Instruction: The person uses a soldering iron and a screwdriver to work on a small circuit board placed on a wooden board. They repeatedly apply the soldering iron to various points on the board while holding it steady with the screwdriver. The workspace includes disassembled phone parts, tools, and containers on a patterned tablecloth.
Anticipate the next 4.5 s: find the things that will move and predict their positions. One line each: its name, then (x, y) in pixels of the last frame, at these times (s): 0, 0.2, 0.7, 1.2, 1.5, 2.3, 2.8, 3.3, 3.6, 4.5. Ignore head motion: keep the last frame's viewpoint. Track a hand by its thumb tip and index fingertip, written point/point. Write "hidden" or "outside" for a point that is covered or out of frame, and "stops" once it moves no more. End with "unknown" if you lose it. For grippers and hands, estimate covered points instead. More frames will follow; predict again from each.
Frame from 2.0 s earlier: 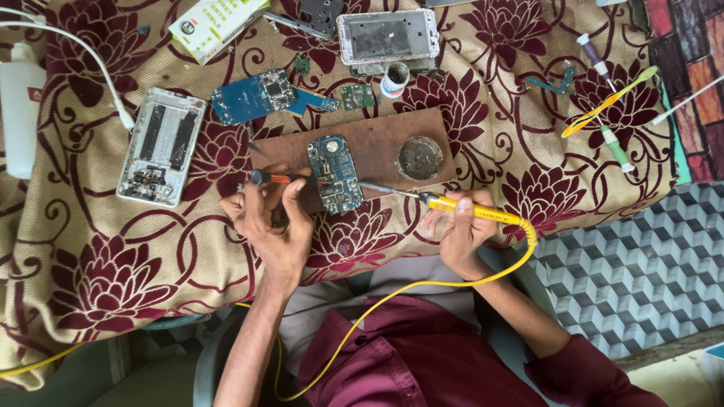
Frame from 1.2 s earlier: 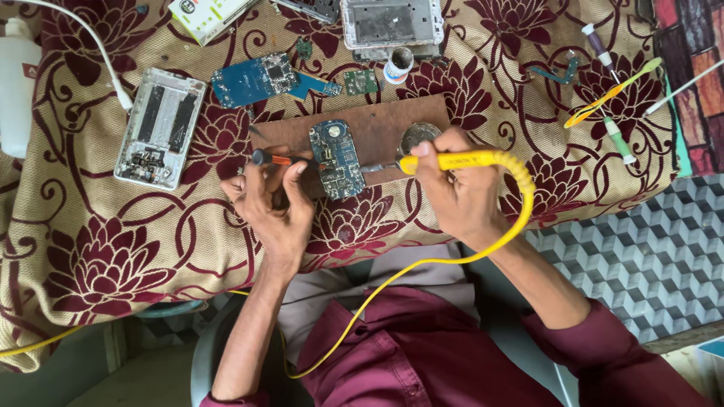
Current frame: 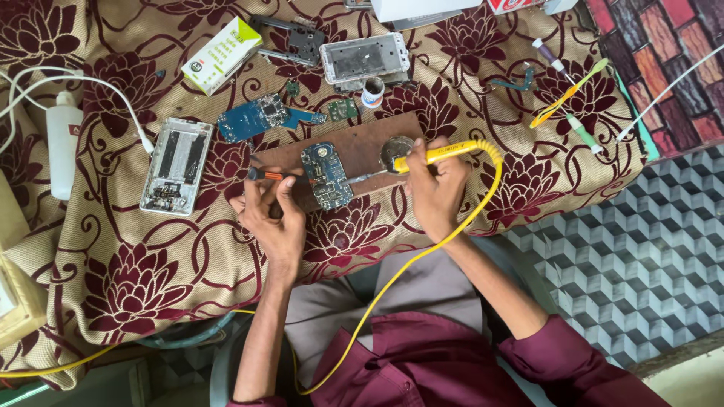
yellow soldering iron: (409, 162) (424, 171) (448, 174) (431, 195) (427, 193) stops
orange and black screwdriver: (273, 175) (272, 178) (275, 176) (274, 176) (276, 176) (278, 174) (277, 173) (277, 172) (279, 171) (280, 190)
left hand: (287, 177)/(279, 176) (287, 178)/(280, 179) (290, 179)/(283, 184) (288, 174)/(285, 179) (291, 175)/(284, 176) (292, 175)/(287, 178) (291, 173)/(287, 176) (290, 173)/(286, 174) (293, 173)/(288, 177) (289, 198)/(288, 194)
right hand: (413, 145)/(414, 168) (434, 156)/(426, 170) (476, 164)/(453, 170) (448, 192)/(438, 190) (445, 189)/(436, 189) (444, 190)/(437, 190) (440, 191)/(435, 191) (442, 190)/(436, 189) (444, 193)/(437, 190) (441, 211)/(432, 193)

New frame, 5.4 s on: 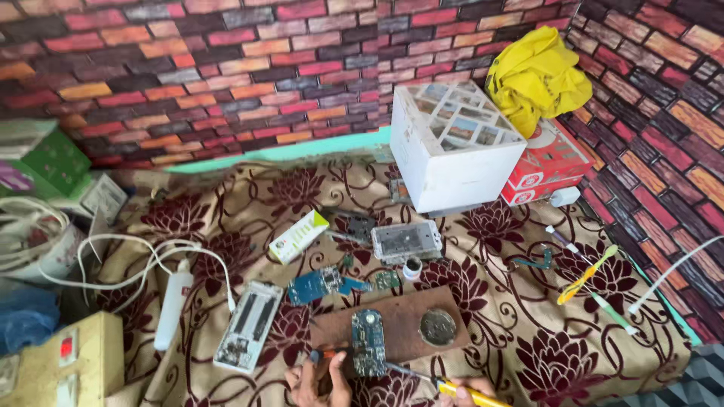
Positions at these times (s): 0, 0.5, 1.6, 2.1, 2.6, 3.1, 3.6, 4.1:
yellow soldering iron: (452, 390) (502, 380) (502, 343) (513, 336) (470, 367) (465, 367) (472, 367) (464, 367)
left hand: (335, 353)/(329, 353) (341, 356)/(333, 366) (343, 355)/(329, 360) (342, 355)/(330, 358) (343, 360)/(337, 358) (347, 361)/(337, 364) (331, 353)/(324, 363) (333, 349)/(328, 346)
right hand: (460, 378)/(458, 375) (519, 381)/(511, 379) (510, 341)/(503, 338) (529, 335)/(509, 333) (490, 365)/(472, 360) (483, 365)/(468, 359) (488, 366)/(473, 359) (479, 368)/(466, 357)

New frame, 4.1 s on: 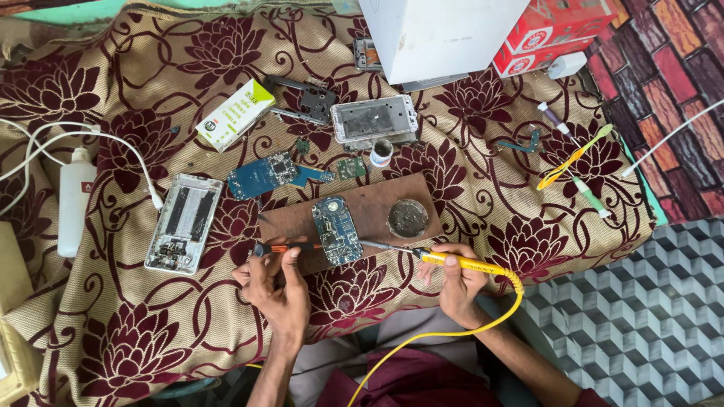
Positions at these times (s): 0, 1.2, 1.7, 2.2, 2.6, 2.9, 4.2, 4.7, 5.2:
right hand: (452, 258)/(437, 248) (441, 263)/(432, 247) (441, 267)/(433, 250) (442, 267)/(433, 250) (446, 266)/(436, 255) (445, 267)/(434, 254) (440, 270)/(434, 254) stops

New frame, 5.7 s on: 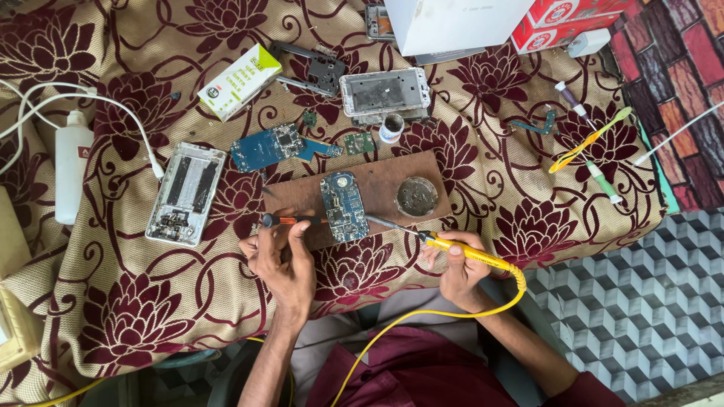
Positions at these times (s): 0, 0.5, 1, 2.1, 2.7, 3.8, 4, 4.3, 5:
yellow soldering iron: (439, 243) (441, 243) (440, 245) (442, 243) (440, 244) (480, 235) (506, 223) (487, 212) (485, 217)
right hand: (453, 252)/(444, 236) (454, 251)/(446, 237) (454, 251)/(445, 237) (456, 251)/(446, 236) (456, 250)/(445, 237) (504, 236)/(486, 228) (530, 217)/(508, 215) (510, 201)/(493, 206) (500, 208)/(490, 212)

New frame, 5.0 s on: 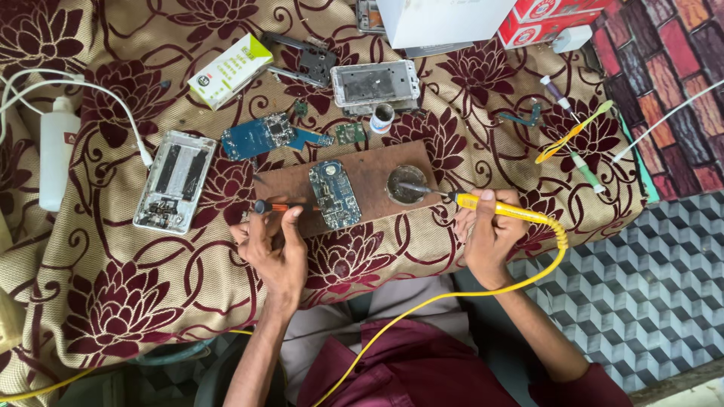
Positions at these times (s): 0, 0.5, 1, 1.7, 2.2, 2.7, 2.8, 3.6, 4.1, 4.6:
yellow soldering iron: (471, 202) (474, 196) (477, 201) (460, 209) (441, 213) (435, 221) stops
right hand: (485, 193)/(475, 198) (486, 191)/(477, 196) (495, 195)/(482, 198) (483, 205)/(458, 198) (461, 207)/(437, 206) (454, 216)/(434, 213) stops

